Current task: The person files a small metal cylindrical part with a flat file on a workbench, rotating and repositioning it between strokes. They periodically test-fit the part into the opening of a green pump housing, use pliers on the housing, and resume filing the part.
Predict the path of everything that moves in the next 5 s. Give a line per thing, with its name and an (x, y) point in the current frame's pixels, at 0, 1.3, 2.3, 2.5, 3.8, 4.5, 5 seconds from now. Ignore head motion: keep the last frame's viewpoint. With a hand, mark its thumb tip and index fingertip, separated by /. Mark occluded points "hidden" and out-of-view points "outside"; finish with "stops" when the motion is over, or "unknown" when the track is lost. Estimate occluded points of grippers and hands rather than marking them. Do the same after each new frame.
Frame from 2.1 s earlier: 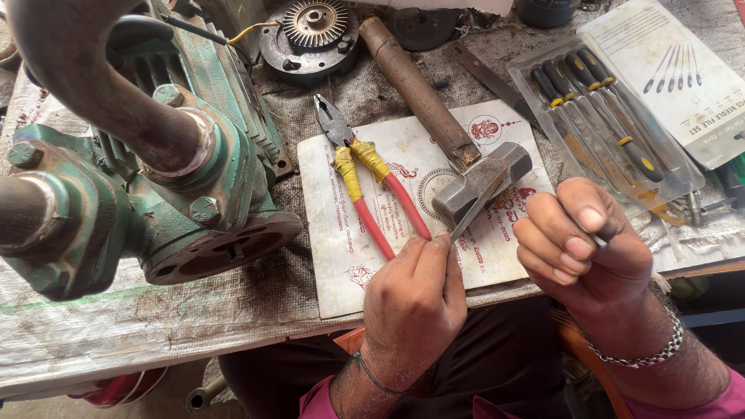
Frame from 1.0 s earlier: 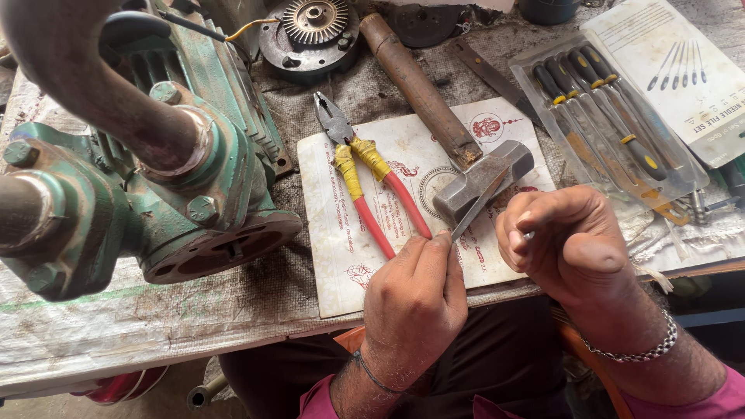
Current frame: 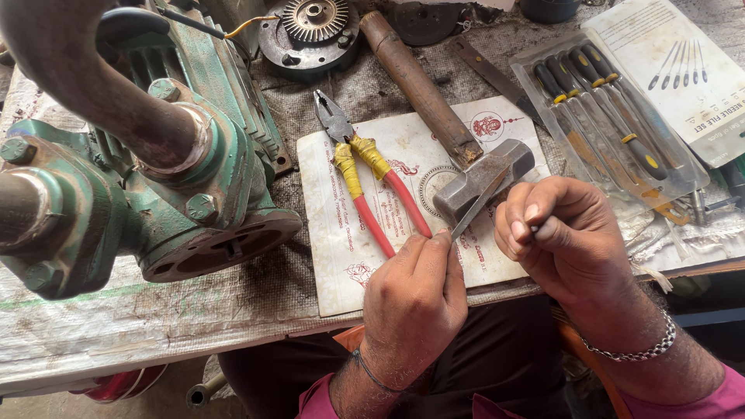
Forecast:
small metal cylindrical part: (534, 230) (525, 237) (529, 221) (499, 214) (474, 216) (468, 225) (472, 218)
right hand: (547, 226)/(538, 228) (535, 238)/(543, 228) (538, 227)/(538, 219) (507, 221)/(513, 190) (476, 229)/(510, 197) (474, 231)/(524, 201) (476, 225)/(528, 204)

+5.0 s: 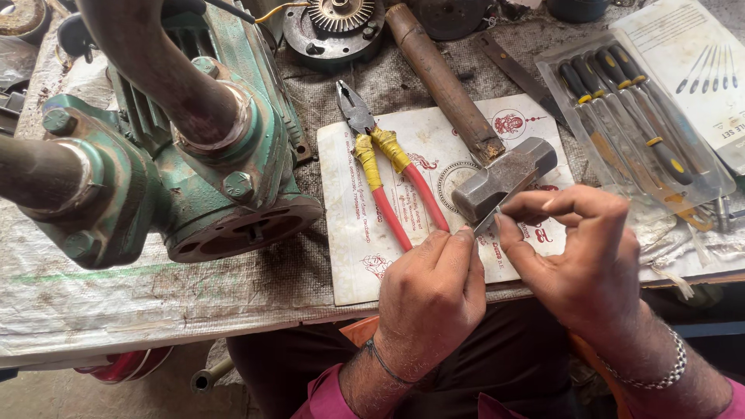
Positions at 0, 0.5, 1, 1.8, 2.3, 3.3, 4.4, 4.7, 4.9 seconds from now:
small metal cylindrical part: (497, 211) (498, 209) (493, 210) (534, 218) (534, 219) (541, 224) (491, 256) stops
left hand: (474, 253)/(469, 234) (472, 247)/(469, 227) (471, 249)/(467, 228) (468, 244)/(463, 230) (470, 243)/(464, 228) (467, 241)/(464, 225) (482, 262)/(485, 241) (486, 264)/(487, 243) (489, 268)/(487, 247)
right hand: (499, 218)/(558, 198) (505, 217)/(543, 183) (508, 220)/(508, 204) (548, 229)/(558, 189) (547, 230)/(555, 189) (557, 227)/(552, 214) (518, 266)/(550, 212) (517, 265)/(568, 215) (518, 271)/(577, 228)

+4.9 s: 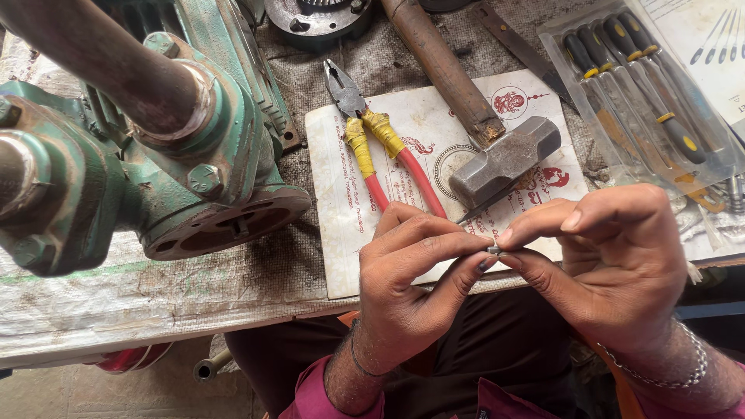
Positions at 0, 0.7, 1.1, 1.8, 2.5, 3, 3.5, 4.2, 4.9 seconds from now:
small metal cylindrical part: (494, 250) (496, 248) (489, 244) (490, 266) hidden hidden hidden hidden hidden
left hand: (489, 258)/(486, 237) (488, 256)/(486, 237) (477, 249)/(481, 229) (478, 269)/(478, 257) (212, 298)/(184, 282) (233, 286)/(213, 242) (235, 285)/(222, 258) (237, 273)/(223, 254) (231, 265)/(219, 240)
right hand: (519, 260)/(583, 214) (517, 246)/(535, 198) (515, 243)/(541, 197) (503, 262)/(515, 240) (363, 276)/(347, 244) (245, 259)/(240, 244) (267, 269)/(241, 248) (261, 266)/(236, 236) (253, 253)/(218, 222)

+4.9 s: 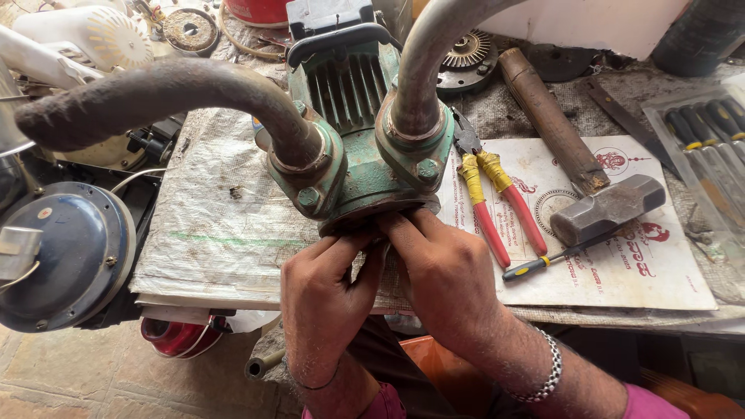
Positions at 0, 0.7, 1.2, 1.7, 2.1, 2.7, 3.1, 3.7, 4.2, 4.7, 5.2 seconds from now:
pliers with red and yellow handles: (484, 176) (484, 176) (484, 176) (484, 176) (487, 177) (571, 216) (502, 257) (498, 255) (489, 248) (487, 247) (496, 252)
left hand: (378, 248)/(375, 226) (380, 243)/(372, 221) (375, 229)/(370, 218) (376, 226)/(371, 217) (375, 230)/(371, 216) (381, 233)/(367, 223) (378, 236)/(365, 226) stops
right hand: (397, 242)/(381, 211) (392, 231)/(394, 218) (479, 237)/(485, 220) (506, 234)/(518, 216) (481, 239)/(512, 218) (561, 280)/(568, 251) (525, 298)/(525, 268) (514, 294)/(516, 263) (516, 295)/(510, 259) (510, 285)/(510, 257) (508, 292)/(511, 259)

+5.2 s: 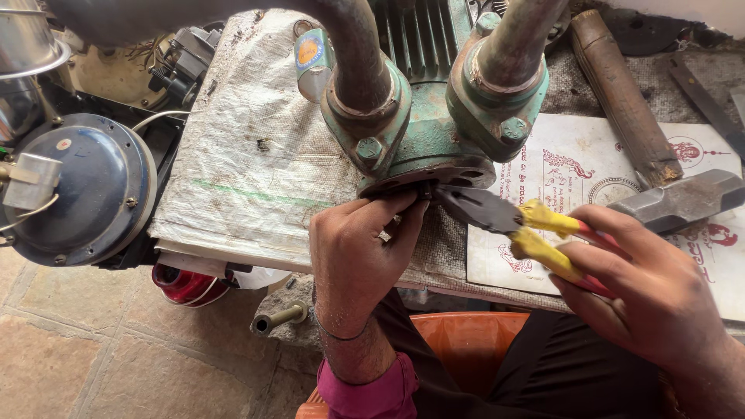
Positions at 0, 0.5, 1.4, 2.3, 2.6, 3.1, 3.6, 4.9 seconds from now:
small metal cylindrical part: (426, 193) (426, 194) (428, 192) (428, 191) (426, 188) hidden hidden (466, 240)
pliers with red and yellow handles: (546, 236) (560, 242) (551, 245) (570, 241) (629, 231) (585, 177) (555, 174) (555, 174)
left hand: (422, 204)/(411, 194) (421, 204)/(411, 195) (423, 203)/(412, 195) (423, 201)/(413, 193) (437, 206)/(413, 194) (435, 189)/(428, 188) (438, 227)/(434, 213) (460, 241)/(460, 229)
right hand: (553, 279)/(565, 244) (555, 277)/(574, 248) (555, 279)/(571, 248) (565, 277)/(595, 252) (597, 257)/(644, 242) (584, 226)/(611, 206) (539, 211)/(549, 180) (471, 250)/(482, 228)

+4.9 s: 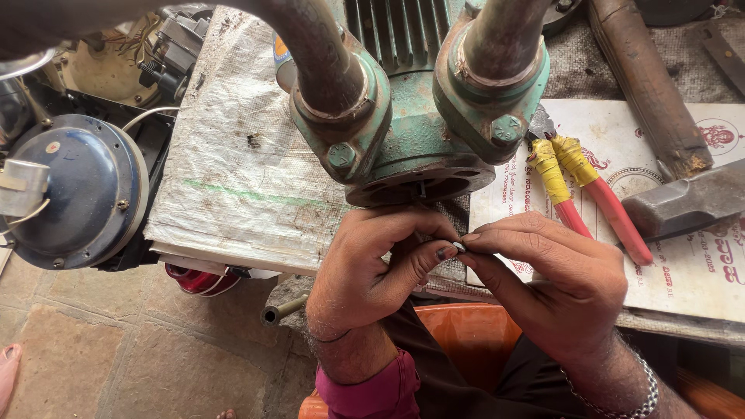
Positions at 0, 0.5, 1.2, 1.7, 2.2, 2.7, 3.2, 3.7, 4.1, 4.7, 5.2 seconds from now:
small metal cylindrical part: (459, 247) (461, 249) (425, 225) hidden hidden hidden hidden hidden hidden hidden hidden
left hand: (451, 250)/(452, 236) (450, 254)/(451, 240) (419, 229)/(422, 209) (407, 218)/(406, 181) (405, 218)/(408, 176) (417, 196)/(413, 181) (426, 195)/(422, 178) (428, 191)/(417, 178) (427, 199)/(421, 176) stops
right hand: (466, 257)/(477, 234) (469, 256)/(477, 235) (438, 229)/(442, 205) (427, 210)/(439, 195) (423, 204)/(437, 192) (457, 220)/(459, 205) (506, 252)/(516, 234) stops

